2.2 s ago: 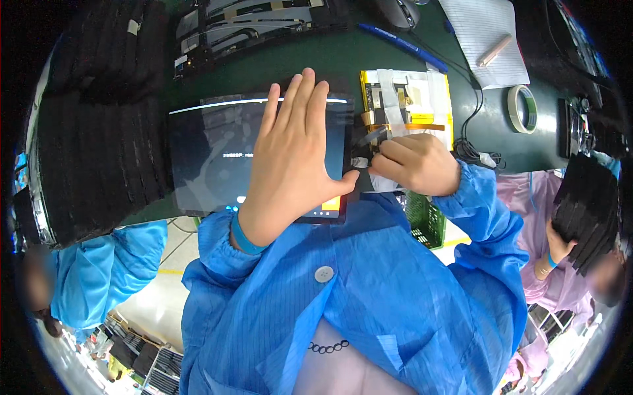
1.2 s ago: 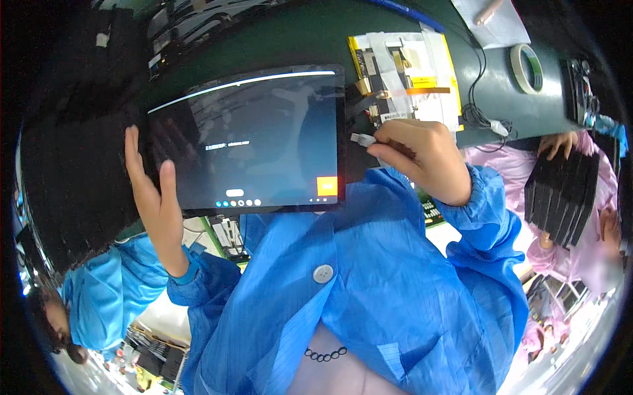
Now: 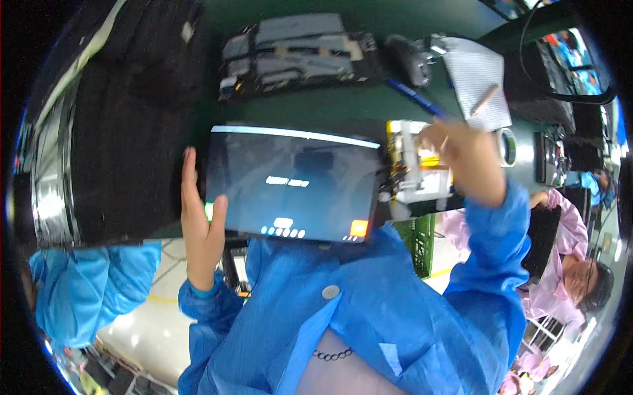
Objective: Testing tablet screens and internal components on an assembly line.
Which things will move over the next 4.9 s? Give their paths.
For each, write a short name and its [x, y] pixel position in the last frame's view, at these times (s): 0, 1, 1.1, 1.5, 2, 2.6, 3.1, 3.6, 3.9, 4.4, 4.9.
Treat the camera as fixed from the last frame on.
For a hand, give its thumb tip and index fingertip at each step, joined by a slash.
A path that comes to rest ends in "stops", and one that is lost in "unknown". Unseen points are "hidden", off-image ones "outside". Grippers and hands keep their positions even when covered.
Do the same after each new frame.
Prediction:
black USB cable: [440, 193] [440, 193] [430, 207] [439, 197] [461, 173] [462, 161] [462, 151] stops
white USB cable: hidden hidden hidden hidden hidden hidden hidden [409, 220] [416, 236] [454, 240] [436, 211]
left hand: [222, 194]/[192, 155] [259, 222]/[242, 185] [316, 203]/[302, 147] [372, 200]/[363, 127] [367, 205]/[357, 131] [353, 393]/[372, 369] [301, 228]/[282, 179] [263, 220]/[230, 171] [260, 216]/[234, 166] [214, 182]/[200, 145] [203, 173]/[182, 135]
right hand: [425, 141]/[427, 134] [444, 126]/[449, 116] [412, 192]/[428, 186] [396, 205]/[403, 198] [468, 149]/[470, 151] [420, 96]/[416, 81] [482, 130]/[480, 122] [428, 220]/[414, 208] [451, 239]/[446, 227] [552, 265]/[544, 246] [380, 216]/[396, 213]

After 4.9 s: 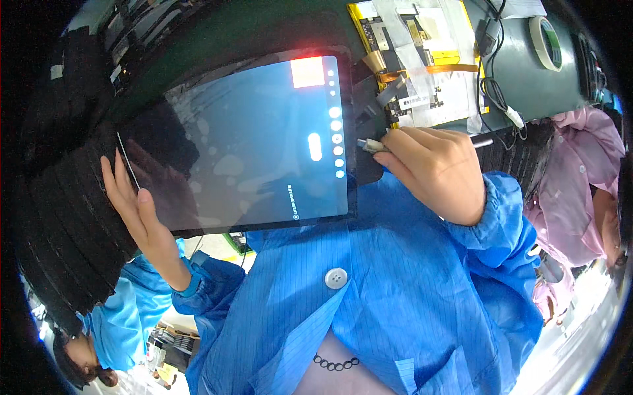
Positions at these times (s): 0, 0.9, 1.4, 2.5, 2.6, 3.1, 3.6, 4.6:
white USB cable: [465, 144] [454, 139] [462, 130] [469, 119] [470, 118] [473, 126] [463, 151] [498, 95]
left hand: [139, 186]/[106, 158] [157, 190]/[109, 153] [168, 194]/[113, 152] [354, 149]/[296, 27] [349, 149]/[290, 37] [343, 160]/[292, 47] [331, 241]/[360, 187] [382, 82]/[398, 59]
right hand: [379, 159]/[402, 151] [395, 159]/[385, 141] [396, 159]/[379, 144] [394, 150]/[390, 139] [392, 153]/[388, 141] [405, 165]/[398, 153] [485, 20]/outside [449, 93]/[430, 74]

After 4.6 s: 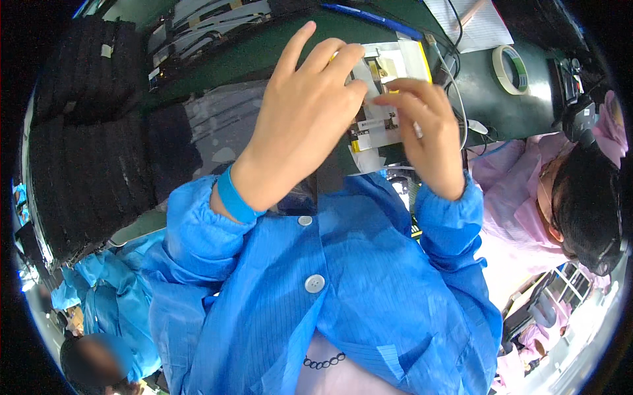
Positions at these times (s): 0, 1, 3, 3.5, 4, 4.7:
left hand: [345, 106]/[355, 90] [336, 68]/[367, 45] unknown
right hand: [400, 114]/[382, 100] [392, 132]/[378, 107] [423, 178]/[415, 179] [425, 168]/[413, 170] [428, 156]/[413, 159] [427, 163]/[403, 167]

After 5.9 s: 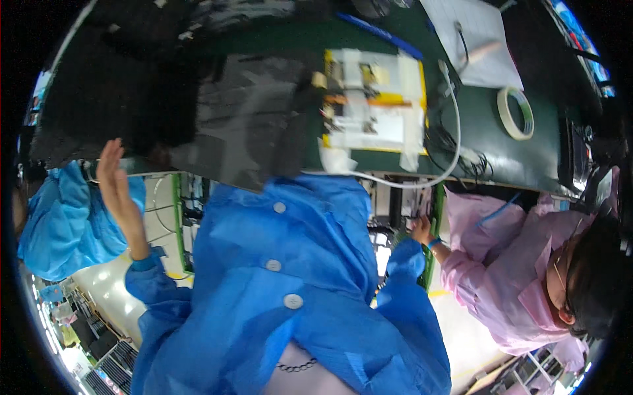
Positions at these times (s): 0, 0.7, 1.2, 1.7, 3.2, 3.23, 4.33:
tablet screen assembly: [237, 117] [237, 117] [237, 117] [237, 117] [237, 117] [237, 117] [225, 124]
blue pen: [381, 35] [381, 35] [381, 35] [381, 35] [369, 26] [365, 26] [309, 222]
left hand: [120, 167]/[109, 143] [267, 121]/[274, 44] [268, 114]/[281, 35] [320, 71]/[324, 63] [217, 17]/outside [197, 33]/[215, 0] [268, 200]/[264, 99]
right hand: [419, 223]/[423, 219] [394, 89]/[362, 78] [376, 90]/[355, 88] [402, 144]/[388, 126] [390, 41]/[380, 28] [388, 41]/[375, 28] [278, 175]/[293, 188]

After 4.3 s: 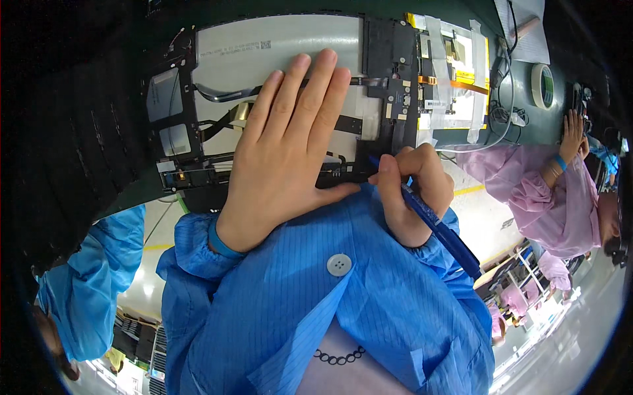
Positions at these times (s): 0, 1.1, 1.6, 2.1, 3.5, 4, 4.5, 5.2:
blue pen: [427, 215] [442, 228] [416, 221] [413, 225] hidden hidden [518, 17] outside
left hand: [346, 179]/[344, 73] [175, 149]/[139, 109] [181, 152]/[142, 111] [182, 149]/[140, 110] unknown
right hand: [371, 161]/[394, 176] [439, 204]/[450, 158] [382, 180]/[392, 175] [380, 176]/[390, 176] unknown

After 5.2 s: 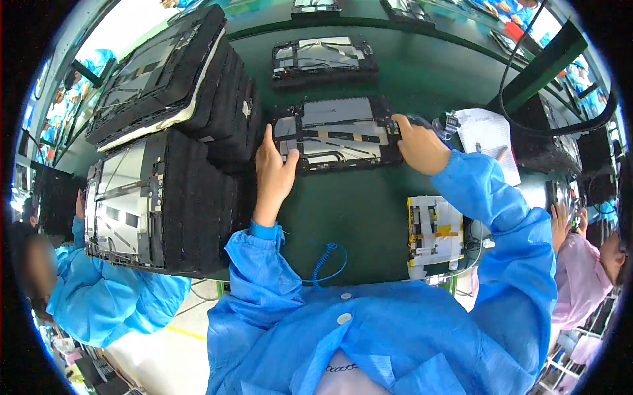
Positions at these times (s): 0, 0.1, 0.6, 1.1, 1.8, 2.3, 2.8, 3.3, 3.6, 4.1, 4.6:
tablet screen assembly: [334, 133] [332, 134] [324, 207] [318, 214] [323, 211] [329, 213] [318, 220] [336, 215] [354, 254] [337, 211] [330, 225]
left hand: [294, 152]/[265, 127] [297, 153]/[270, 127] [294, 226]/[264, 192] [282, 216]/[255, 187] [267, 191]/[247, 174] [274, 190]/[255, 178] [256, 194]/[250, 180] [216, 258]/[233, 231] [296, 340]/[300, 331] [267, 251]/[282, 223] [280, 254]/[260, 209]
right hand: [403, 141]/[395, 115] [397, 153]/[394, 121] [394, 226]/[391, 186] [366, 220]/[347, 199] [410, 204]/[401, 195] [407, 209]/[396, 187] [402, 228]/[392, 214] [415, 241]/[393, 230] [462, 157]/[426, 164] [411, 197]/[406, 179] [408, 223]/[404, 198]

